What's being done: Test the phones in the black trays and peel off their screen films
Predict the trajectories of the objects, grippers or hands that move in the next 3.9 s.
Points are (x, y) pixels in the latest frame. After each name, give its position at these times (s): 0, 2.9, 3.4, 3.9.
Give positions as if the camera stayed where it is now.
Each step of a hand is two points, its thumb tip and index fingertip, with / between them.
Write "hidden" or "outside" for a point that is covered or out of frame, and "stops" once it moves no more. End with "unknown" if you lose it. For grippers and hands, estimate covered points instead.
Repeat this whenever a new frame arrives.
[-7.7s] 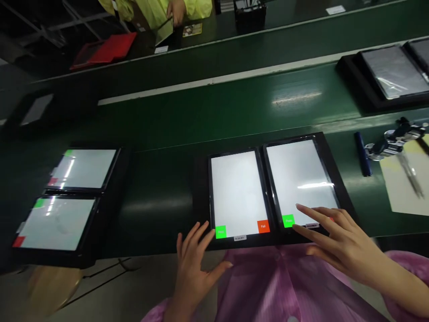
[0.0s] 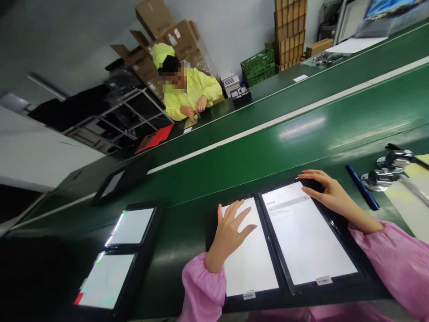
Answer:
black tray with two tablets: (122, 252) hidden (255, 221) (266, 238)
right hand: (300, 185)/(294, 178) (321, 175)/(314, 167) (363, 181)/(361, 167) (317, 188)/(308, 177)

